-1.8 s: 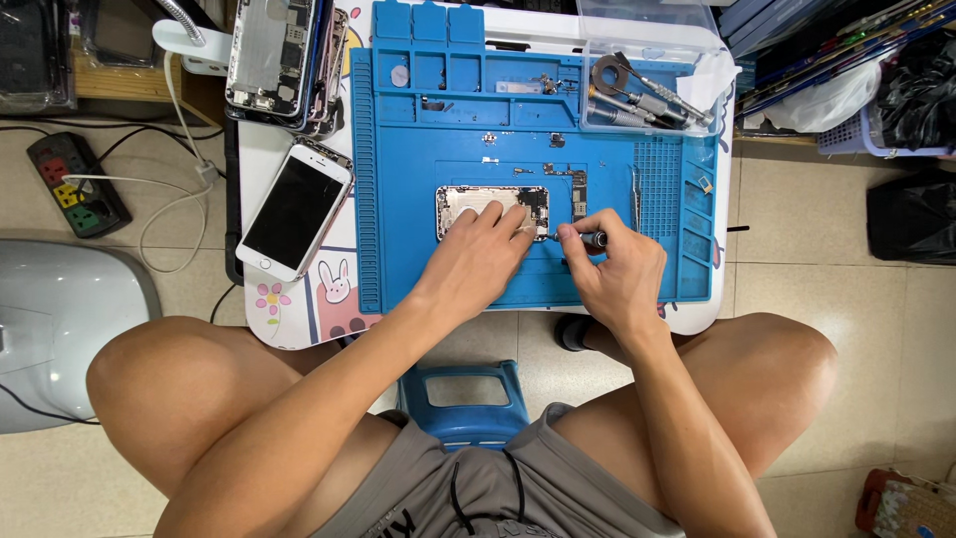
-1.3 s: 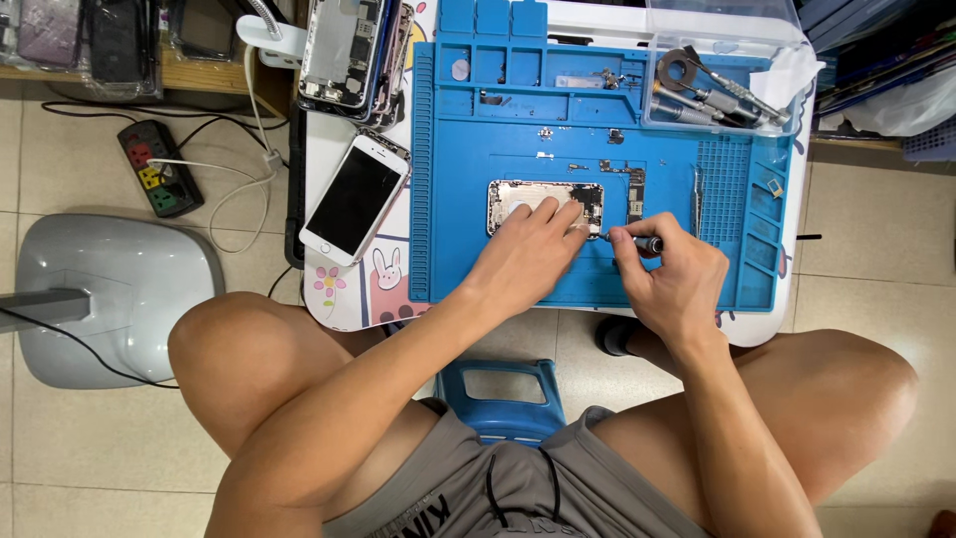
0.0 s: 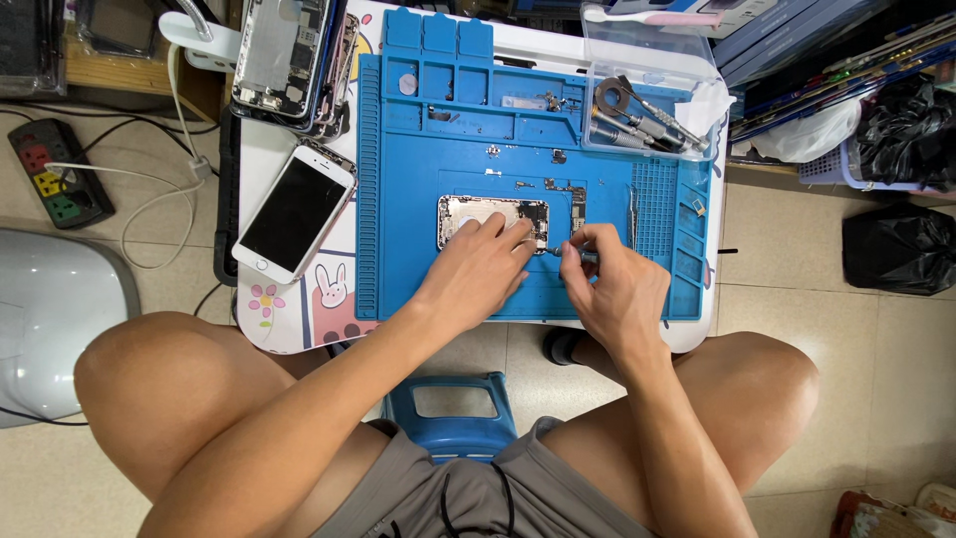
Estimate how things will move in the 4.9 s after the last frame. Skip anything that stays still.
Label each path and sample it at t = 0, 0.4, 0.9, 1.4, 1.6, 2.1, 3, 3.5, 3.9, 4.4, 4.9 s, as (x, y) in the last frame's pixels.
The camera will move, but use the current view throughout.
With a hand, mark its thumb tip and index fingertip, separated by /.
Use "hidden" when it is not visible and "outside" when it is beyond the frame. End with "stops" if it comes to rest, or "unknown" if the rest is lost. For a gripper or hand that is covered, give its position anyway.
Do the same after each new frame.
blue and silver precision screwdriver: (586, 257) (576, 249) (580, 249) (578, 249) (578, 250) (581, 247) (578, 254) (579, 253) (581, 254) (621, 240) (606, 236)
left hand: (526, 268)/(531, 247) (522, 275)/(531, 246) (523, 273)/(529, 246) (520, 265)/(527, 247) (519, 263)/(528, 247) (521, 262)/(525, 248) (519, 261)/(526, 245) (518, 259)/(529, 245) (518, 261)/(527, 248) (519, 254)/(521, 256) (518, 250)/(532, 222)
right hand: (567, 242)/(575, 244) (564, 233)/(560, 207) (558, 238)/(552, 212) (558, 243)/(556, 234) (563, 237)/(560, 223) (564, 239)/(565, 223) (561, 252)/(564, 233) (562, 249)/(567, 230) (564, 252)/(567, 235) (612, 226)/(616, 226) (595, 230)/(602, 225)

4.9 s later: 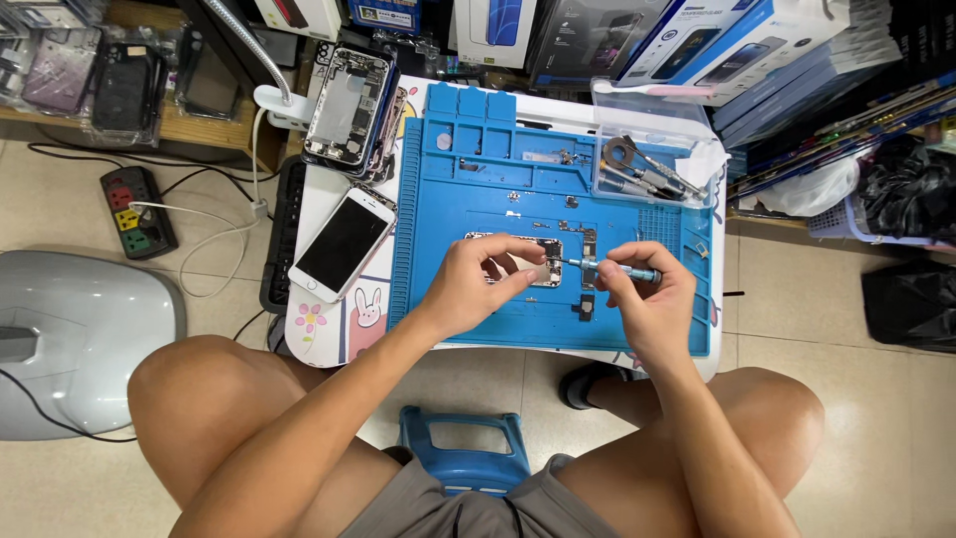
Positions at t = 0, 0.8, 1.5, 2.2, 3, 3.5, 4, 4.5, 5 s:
blue and silver precision screwdriver: (614, 269) (559, 310) (510, 334) (503, 329) (508, 334) (553, 331) (559, 331) (570, 326) (522, 333)
left hand: (535, 278)/(548, 254) (455, 272)/(467, 263) (452, 302)/(460, 302) (460, 301)/(463, 303) (460, 305)/(466, 307) (459, 304)/(466, 306) (461, 306)/(467, 305) (464, 303)/(466, 307) (466, 300)/(466, 307)
right hand: (603, 263)/(611, 260) (553, 304)/(555, 300) (509, 329)/(504, 325) (500, 326)/(498, 325) (506, 330)/(503, 327) (550, 322)/(549, 327) (557, 321)/(556, 322) (567, 319)/(564, 316) (521, 330)/(519, 324)

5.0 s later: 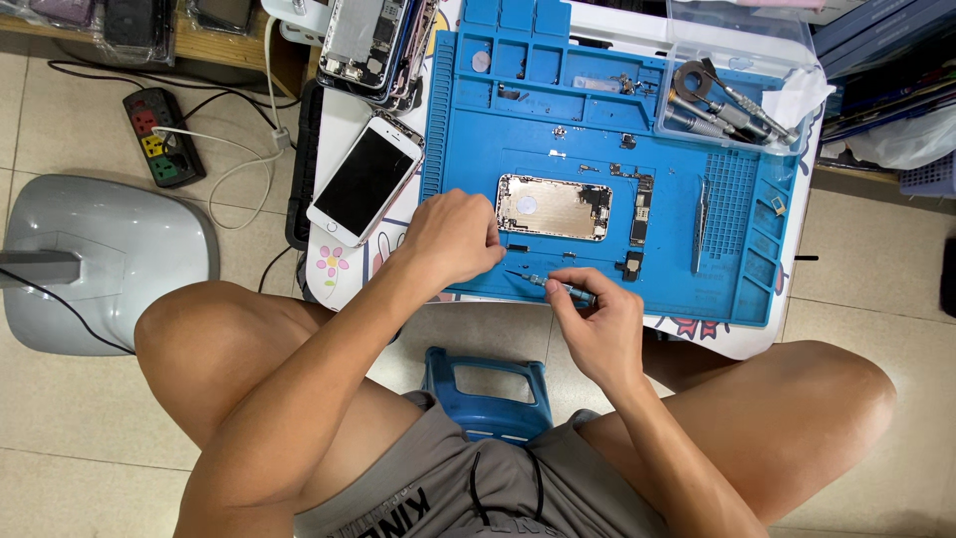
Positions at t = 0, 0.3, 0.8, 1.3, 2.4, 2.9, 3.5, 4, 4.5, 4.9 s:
blue and silver precision screwdriver: (554, 287) (554, 280) (550, 282) (551, 282) (584, 274) (753, 182) (773, 113) (749, 106) (760, 104) (760, 104)
left hand: (494, 247)/(493, 254) (494, 248)/(490, 256) (497, 248)/(494, 253) (499, 253)/(495, 251) (497, 249)/(492, 251) (560, 224)/(563, 211) (570, 238)/(582, 210) (571, 234)/(577, 212) (568, 234)/(573, 202) (568, 238)/(572, 203)
right hand: (553, 283)/(552, 277) (556, 280)/(552, 274) (551, 281)/(549, 275) (551, 282)/(548, 275) (584, 272)/(582, 265) (746, 186)/(763, 188) (764, 120)/(764, 105) (753, 114)/(755, 103) (756, 143)/(758, 137) (682, 199)/(680, 196)

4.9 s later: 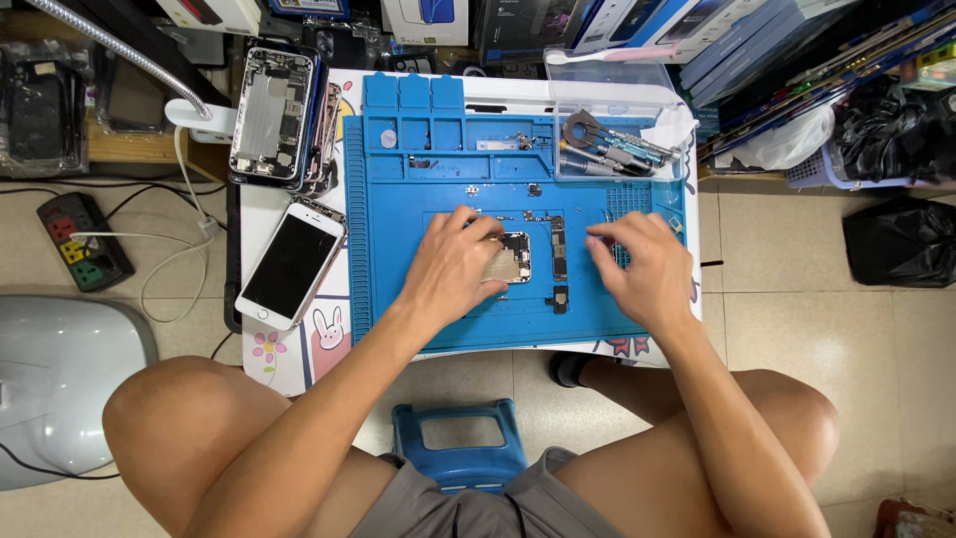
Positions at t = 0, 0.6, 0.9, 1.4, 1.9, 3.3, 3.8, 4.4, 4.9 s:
metal tweezers: (615, 251) (615, 251) hidden hidden hidden (622, 252) (623, 239) (603, 229) (542, 267)
black phone speaker module: (515, 244) (515, 245) (520, 246) (523, 244) (508, 226) (394, 160) (398, 158) (388, 159) (388, 159)
left hand: (501, 285)/(498, 254) (501, 285)/(501, 252) (502, 285)/(500, 252) (534, 282)/(511, 243) (519, 237)/(527, 247) (382, 164)/(391, 146) (382, 167)/(385, 135) (513, 279)/(513, 254) (510, 280)/(514, 260)
right hand: (591, 237)/(589, 234) (517, 231)/(515, 232) (527, 231)/(520, 231) (534, 229)/(526, 229) (585, 212)/(571, 210) (618, 253)/(620, 231) (627, 259)/(633, 223) (616, 235)/(602, 226) (558, 271)/(549, 265)

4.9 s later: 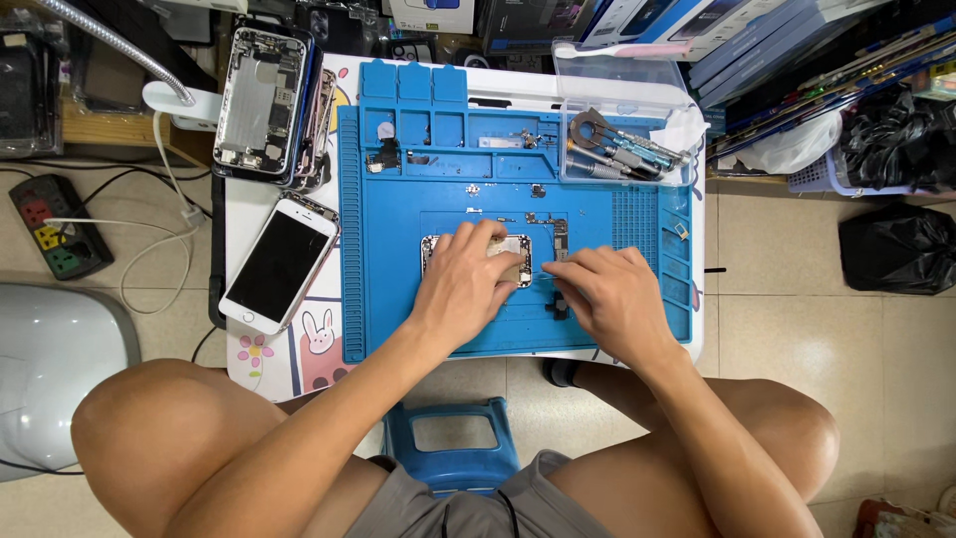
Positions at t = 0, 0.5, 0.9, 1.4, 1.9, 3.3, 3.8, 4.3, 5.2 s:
metal tweezers: (544, 273) (537, 276) (538, 275) (534, 277) (537, 271) (540, 269) (510, 269) (483, 182) (593, 271)
small silver and black phone component: (524, 278) (524, 278) (524, 278) (524, 278) (520, 270) (452, 178) (425, 162) (421, 162) (414, 160)
left hand: (509, 284)/(514, 264) (508, 284)/(510, 275) (509, 283)/(511, 274) (509, 284)/(514, 266) (513, 276)/(517, 265) (452, 183)/(455, 176) (416, 170)/(424, 160) (414, 173)/(419, 159) (508, 293)/(516, 262)
right hand: (560, 278)/(551, 271) (553, 281)/(546, 275) (550, 279)/(542, 277) (549, 280)/(538, 278) (558, 278)/(541, 270) (531, 265)/(521, 257) (508, 272)/(498, 261) (471, 184)/(468, 177) (587, 268)/(580, 245)

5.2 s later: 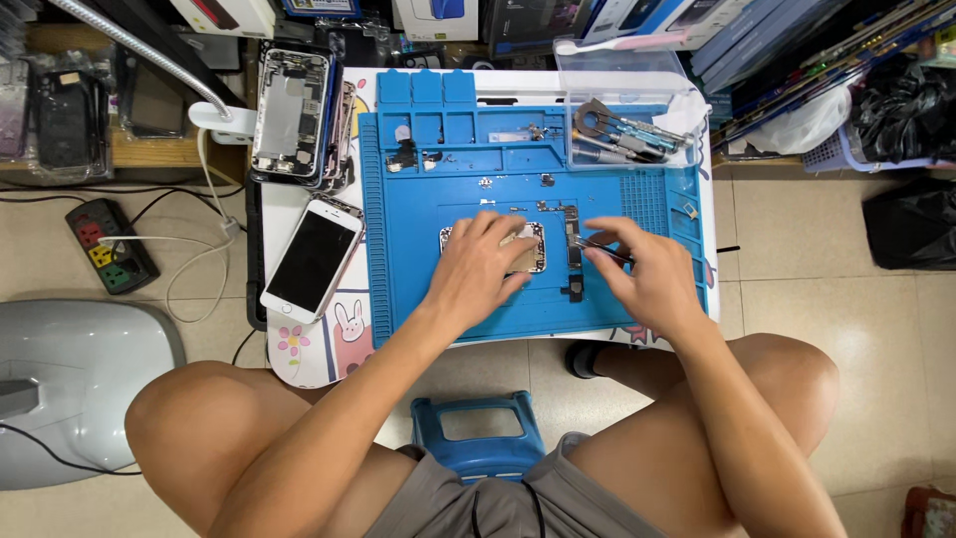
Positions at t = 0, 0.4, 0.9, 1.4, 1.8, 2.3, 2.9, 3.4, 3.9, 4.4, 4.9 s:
metal tweezers: (602, 250) (556, 249) (551, 248) (550, 249) (547, 249) (546, 252) (545, 250) (575, 252) (584, 242) (618, 246) (637, 225)
left hand: (523, 278)/(530, 248) (526, 272)/(536, 243) (523, 272)/(533, 246) (522, 273)/(532, 246) (521, 272)/(531, 245) (522, 272)/(530, 247) (522, 273)/(528, 244) (534, 255)/(533, 232) (510, 222)/(517, 215) (443, 163)/(442, 162) (458, 173)/(457, 172)
right hand: (597, 247)/(588, 225) (568, 257)/(558, 253) (563, 255)/(556, 250) (562, 255)/(553, 252) (562, 256)/(553, 254) (561, 261)/(551, 258) (562, 256)/(548, 253) (558, 242)/(543, 241) (561, 238)/(552, 229) (595, 240)/(588, 228) (625, 213)/(620, 197)

